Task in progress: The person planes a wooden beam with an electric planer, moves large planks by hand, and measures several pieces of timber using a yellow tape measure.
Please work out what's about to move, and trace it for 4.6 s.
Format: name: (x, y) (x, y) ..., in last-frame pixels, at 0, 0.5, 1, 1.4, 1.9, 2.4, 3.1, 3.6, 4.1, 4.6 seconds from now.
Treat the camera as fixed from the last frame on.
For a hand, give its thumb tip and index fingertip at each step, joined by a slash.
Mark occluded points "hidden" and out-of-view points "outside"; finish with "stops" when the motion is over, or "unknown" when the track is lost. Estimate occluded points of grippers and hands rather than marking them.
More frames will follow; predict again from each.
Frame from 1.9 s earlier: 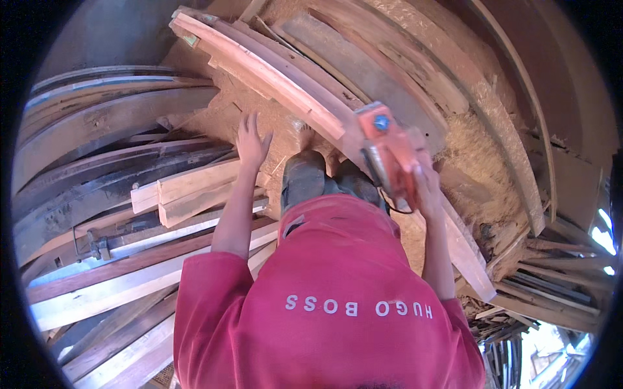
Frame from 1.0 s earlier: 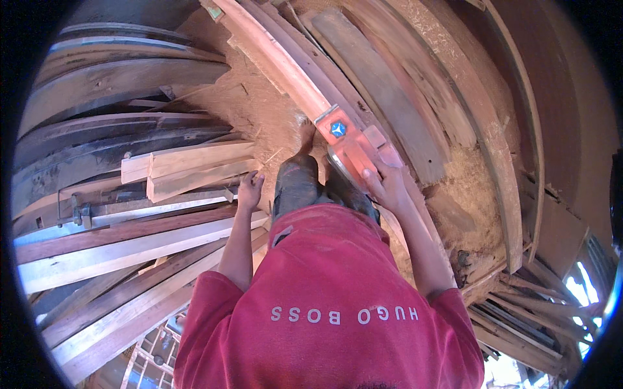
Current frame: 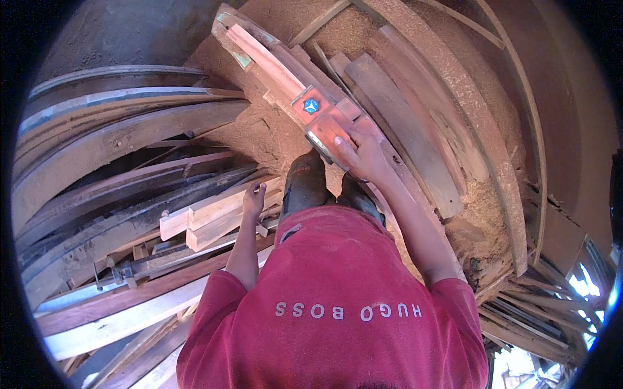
orange electric planer: (331, 124) (291, 82) (257, 48) (231, 27) (376, 137) (369, 317) (307, 282) (317, 295) (327, 305) (360, 323)
short narrow pinkish plank: (288, 82) (288, 82) (288, 82) (288, 82) (288, 82) (318, 86) (417, 95) (439, 124) stops
left hand: (264, 185)/(259, 183) (247, 171)/(245, 172) (242, 168)/(239, 170) (237, 173)/(235, 174) (283, 137)/(276, 112) (318, 114)/(344, 105) (433, 128)/(449, 121) (440, 259)/(442, 254) (471, 253)/(471, 246) (467, 239)/(469, 230)
right hand: (337, 139)/(342, 142) (295, 91)/(303, 85) (251, 51)/(267, 48) (216, 17)/(227, 14) (374, 153)/(388, 133) (380, 328)/(376, 323) (315, 291)/(306, 283) (318, 300)/(304, 298) (328, 309)/(312, 308) (364, 324)/(354, 330)

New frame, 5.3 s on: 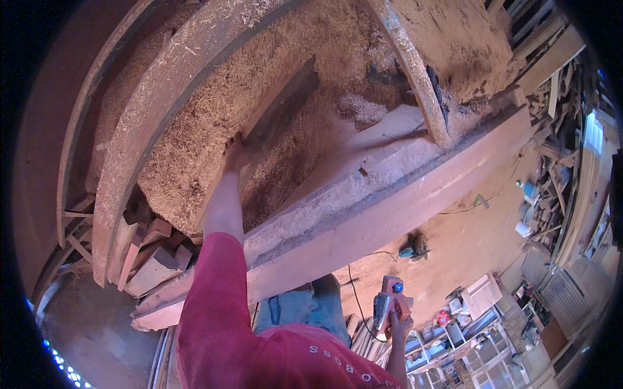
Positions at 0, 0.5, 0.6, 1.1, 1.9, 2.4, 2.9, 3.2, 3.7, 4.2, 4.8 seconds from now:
orange electric planer: (390, 305) (394, 300) (391, 303) (376, 316) (341, 326) (340, 329) (250, 367) (186, 357) (172, 345) (176, 341) (149, 347)
short thick beam with a dark knot: (255, 136) (259, 140) (261, 141) (247, 243) (214, 308) (187, 323) (156, 325) (156, 329) (183, 245) stops
left hand: (260, 145)/(239, 131) (268, 153)/(248, 140) (268, 154)/(249, 140) (240, 264)/(217, 240) (218, 314)/(198, 294) (196, 323)/(179, 315) (156, 325)/(147, 319) (160, 329)/(148, 329) (213, 329)/(211, 323) (238, 338)/(240, 335) (221, 340)/(224, 336)
right hand: (392, 311)/(402, 309) (396, 305)/(402, 305) (394, 307)/(400, 308) (376, 316)/(383, 317) (334, 329)/(344, 324) (348, 337)/(352, 325) (248, 384)/(255, 372) (186, 377)/(186, 359) (172, 352)/(178, 344) (179, 350)/(183, 340) (147, 350)/(152, 344)

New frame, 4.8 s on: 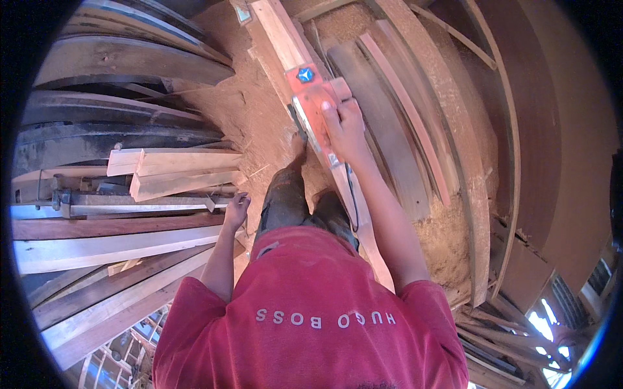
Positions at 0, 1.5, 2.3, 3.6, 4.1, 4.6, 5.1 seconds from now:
orange electric planer: (317, 105) (353, 177) (301, 59) (399, 212) (321, 323) (258, 286) (286, 294)
short thick beam with a dark knot: (304, 78) (304, 78) (304, 78) (304, 78) (348, 165) (360, 194) (394, 262)
left hand: (249, 198)/(246, 194) (250, 208)/(245, 204) (229, 180)/(229, 179) (261, 140)/(252, 119) (332, 190)/(370, 180) (343, 195)/(376, 187) (379, 261)/(405, 250)
right hand: (323, 106)/(323, 118) (358, 197)/(354, 193) (305, 64)/(311, 62) (402, 221)/(416, 211) (329, 324)/(329, 327) (260, 287)/(253, 284) (288, 300)/(280, 300)

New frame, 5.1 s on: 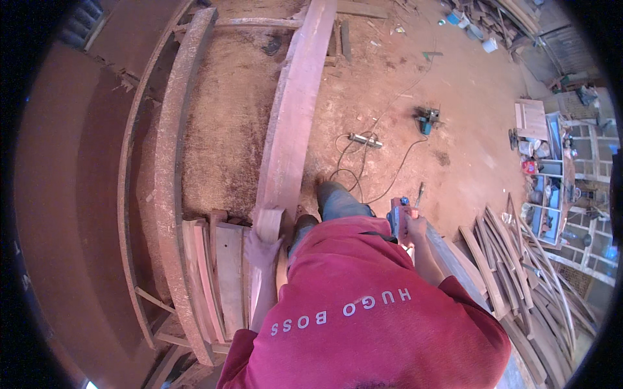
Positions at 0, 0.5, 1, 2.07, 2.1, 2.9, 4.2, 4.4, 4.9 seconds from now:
orange electric planer: (402, 220) (403, 185) (394, 170) (403, 207) (403, 205) (402, 226) (423, 90) (418, 80) (406, 70)
short thick beam with a dark knot: (265, 258) (266, 263) (273, 252) (212, 286) stops
left hand: (283, 239)/(253, 229) (282, 239)/(246, 228) (281, 255)/(255, 244) (153, 298)/(134, 298) (144, 297)/(126, 298) (340, 151)/(335, 148) (361, 43)/(358, 38) (354, 38)/(345, 36) (353, 50)/(345, 52)
right hand: (407, 215)/(413, 216) (401, 186)/(401, 181) (397, 163)/(400, 164) (407, 204)/(411, 201) (406, 203)/(410, 200) (399, 226)/(401, 230) (423, 86)/(424, 95) (416, 80)/(417, 83) (407, 73)/(405, 73)

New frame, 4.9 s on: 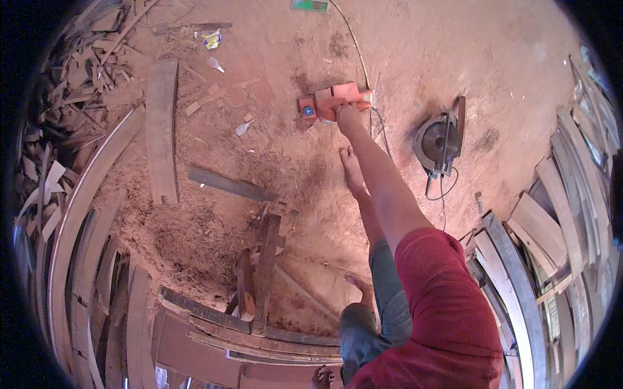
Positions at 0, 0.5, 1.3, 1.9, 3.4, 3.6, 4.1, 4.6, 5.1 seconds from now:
long weathered grey beam: (524, 297) (524, 297) (524, 297) (524, 297) (562, 322) (567, 320) (558, 314) (503, 353) (438, 377)
left hand: (327, 363)/(324, 359) (293, 348)/(295, 342) (322, 277)/(315, 258) (425, 336)/(428, 327) (533, 354)/(547, 353) (535, 352)/(549, 352) (529, 355)/(544, 353) (502, 378)/(519, 379) (489, 347)/(501, 344)
right hand: (341, 114)/(338, 110) (363, 178)/(365, 166) (379, 332)/(380, 328) (370, 329)/(368, 324) (438, 316)/(436, 313) (451, 317)/(448, 316) (505, 354)/(505, 350) outside outside

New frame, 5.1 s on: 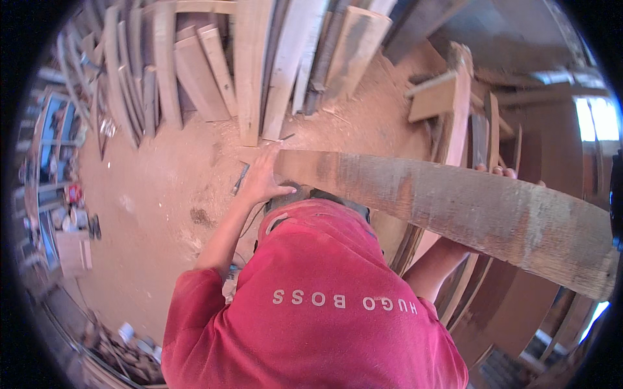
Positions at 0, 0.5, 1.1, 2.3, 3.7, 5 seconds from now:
long weathered grey beam: (428, 194) (450, 303) (424, 338) (409, 289) (396, 291) (358, 367)
left hand: (293, 183)/(282, 143) (349, 238)/(359, 216) (388, 246)/(396, 240) (429, 250)/(440, 258) (439, 249)/(453, 253) (352, 370)/(355, 378)
right hand: (528, 244)/(535, 186) (450, 323)/(457, 303) (421, 351)/(432, 338) (357, 334)/(354, 328) (324, 284)/(318, 282) (275, 319)/(272, 315)

